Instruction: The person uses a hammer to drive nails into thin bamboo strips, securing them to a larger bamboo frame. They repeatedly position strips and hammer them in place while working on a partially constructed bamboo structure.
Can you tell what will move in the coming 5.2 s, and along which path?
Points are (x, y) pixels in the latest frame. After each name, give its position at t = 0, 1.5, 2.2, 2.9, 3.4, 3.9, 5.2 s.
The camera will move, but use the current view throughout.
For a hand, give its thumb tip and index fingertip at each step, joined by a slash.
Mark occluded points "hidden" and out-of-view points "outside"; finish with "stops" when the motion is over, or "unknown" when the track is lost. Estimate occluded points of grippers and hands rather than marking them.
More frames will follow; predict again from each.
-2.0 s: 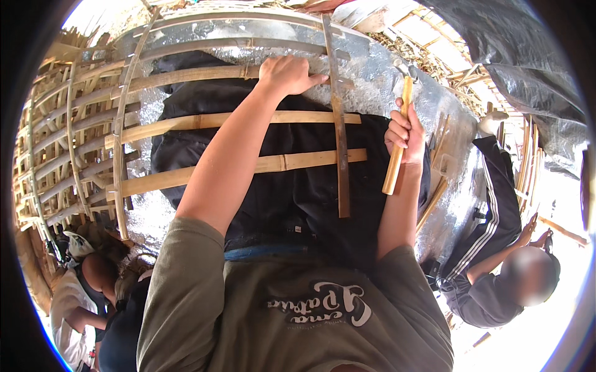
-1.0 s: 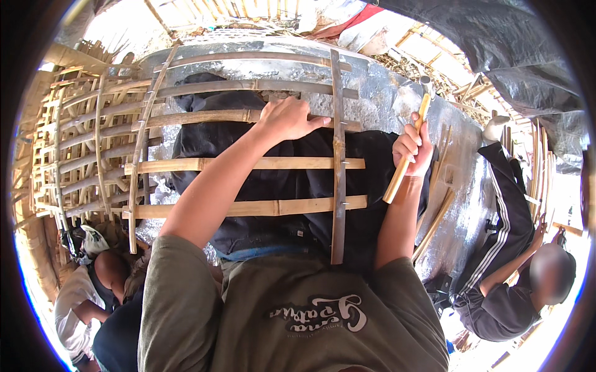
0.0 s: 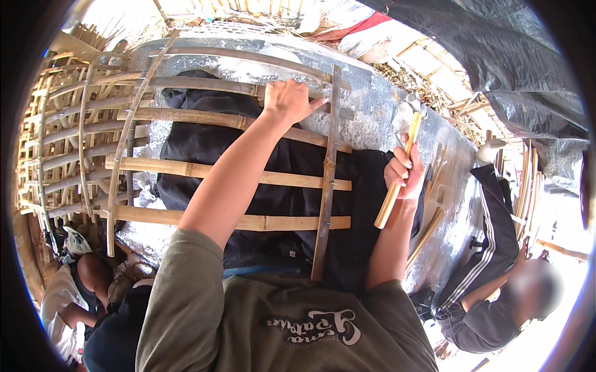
wooden-handled hammer: (400, 165) (396, 163) (384, 126) (376, 126) (378, 123) (378, 121) (378, 149)
right hand: (418, 144)/(406, 138) (413, 141)/(399, 136) (378, 124)/(380, 116) (370, 126)/(375, 120) (369, 124)/(375, 118) (374, 117)/(377, 116) (368, 137)/(373, 133)

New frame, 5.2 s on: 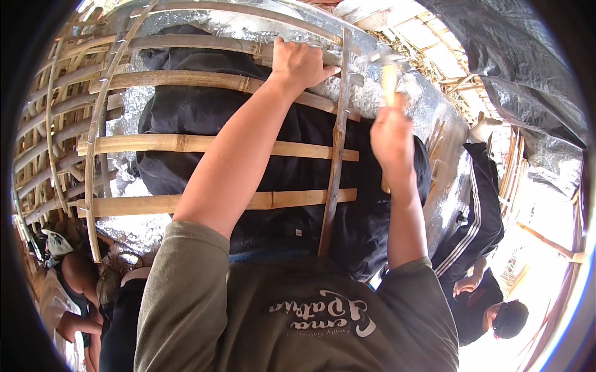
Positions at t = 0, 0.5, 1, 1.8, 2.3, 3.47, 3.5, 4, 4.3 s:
wooden-handled hammer: (388, 121) (400, 115) (390, 120) (382, 124) (373, 127) (389, 128) (392, 127) (376, 134) (366, 130)
right hand: (379, 107)/(384, 103) (387, 104)/(393, 102) (384, 98)/(393, 99) (378, 109)/(381, 110) (372, 108)/(375, 112) (384, 103)/(382, 107) (394, 102)/(389, 105) (375, 108)/(375, 112) (363, 107)/(366, 110)

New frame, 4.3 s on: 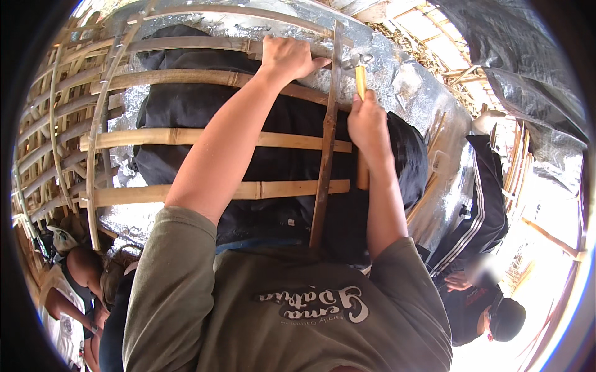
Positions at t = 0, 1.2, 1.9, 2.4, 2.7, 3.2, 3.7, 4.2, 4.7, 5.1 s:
bamboo slat lattice panel: (216, 76) (220, 75) (219, 76) (219, 76) (215, 73) (228, 71) (230, 115) (219, 122) (218, 116) (221, 121)
wooden-handled hammer: (362, 121) (404, 115) (373, 124) (408, 136) (413, 131) (412, 127) (411, 130) (410, 133) (410, 130) (403, 122)
left hand: (328, 63)/(296, 61) (331, 63)/(301, 61) (330, 65)/(299, 64) (331, 63)/(298, 62) (329, 60)/(294, 56) (339, 48)/(296, 51) (346, 81)/(301, 79) (330, 91)/(298, 92) (332, 33)/(314, 20) (324, 41)/(304, 41)
right hand: (359, 98)/(363, 101) (403, 92)/(399, 96) (367, 98)/(372, 102) (430, 108)/(412, 106) (447, 117)/(422, 106) (449, 121)/(427, 106) (449, 120)/(429, 108) (449, 119)/(426, 107) (444, 115)/(423, 106) (417, 89)/(400, 94)

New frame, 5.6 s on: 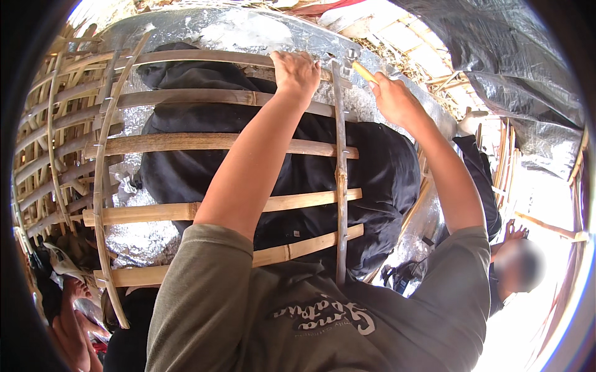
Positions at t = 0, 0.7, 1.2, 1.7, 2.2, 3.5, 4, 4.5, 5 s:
wooden-handled hammer: (387, 90) (383, 94) (384, 113) (397, 106) (387, 119) (383, 124) (379, 133) (362, 132) (363, 132)
left hand: (317, 62)/(297, 64) (318, 62)/(299, 65) (316, 63)/(298, 67) (316, 61)/(297, 65) (315, 60)/(298, 63) (314, 62)/(295, 77) stops
right hand: (375, 81)/(380, 81) (373, 86)/(378, 86) (372, 94)/(374, 96) (392, 80)/(384, 83) (377, 98)/(375, 97) (379, 102)/(372, 108) (383, 102)/(377, 108) (360, 104)/(357, 110) (360, 102)/(358, 105)

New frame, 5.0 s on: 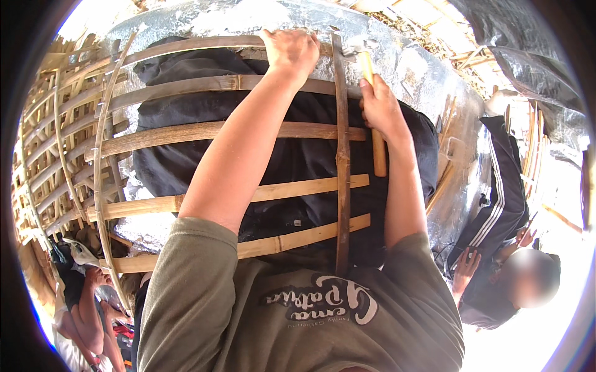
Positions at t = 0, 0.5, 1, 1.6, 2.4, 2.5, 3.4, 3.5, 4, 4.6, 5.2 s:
wooden-handled hammer: (374, 110) (375, 110) (387, 109) (388, 110) (390, 109) (391, 109) (392, 111) (391, 111) (392, 110) (391, 111) (442, 136)
right hand: (369, 76)/(367, 80) (364, 78)/(362, 86) (391, 71)/(378, 81) (391, 71)/(378, 82) (391, 69)/(375, 81) (390, 71)/(376, 82) (392, 69)/(375, 81) (392, 68)/(375, 81) (391, 69)/(375, 83) (390, 69)/(375, 83) (435, 117)/(439, 115)

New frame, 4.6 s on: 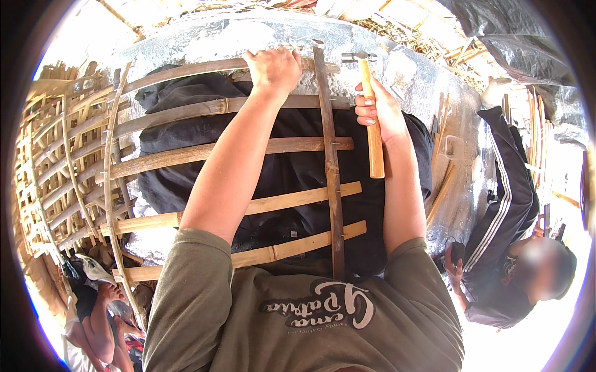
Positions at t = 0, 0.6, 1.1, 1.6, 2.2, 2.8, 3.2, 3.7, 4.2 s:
bamboo slat lattice panel: (219, 151) (219, 148) (222, 143) (211, 147) (209, 145) (207, 147) (214, 144) stops
wooden-handled hammer: (372, 115) (436, 135) (429, 177) (429, 177) (429, 177) (429, 177) (429, 177) hidden hidden
small black device with cable: (457, 253) (457, 253) (458, 255) (458, 257) (481, 269) (448, 248) (435, 242) stops
smartphone: (547, 218) (547, 218) (547, 218) (547, 218) (547, 218) (547, 218) (547, 218) (519, 262) (511, 272)
left hand: (293, 54)/(278, 66) (295, 52)/(279, 63) (287, 52)/(269, 60) (287, 52)/(270, 63) (286, 51)/(267, 60) (283, 52)/(266, 63) (291, 53)/(274, 63) stops
right hand: (372, 75)/(359, 90) (429, 117)/(433, 114) (459, 227)/(474, 229) (451, 253)/(467, 260) (477, 259)/(480, 267) (440, 247)/(452, 243) (512, 239)/(513, 237) (524, 276)/(523, 259) (505, 292)/(521, 261)

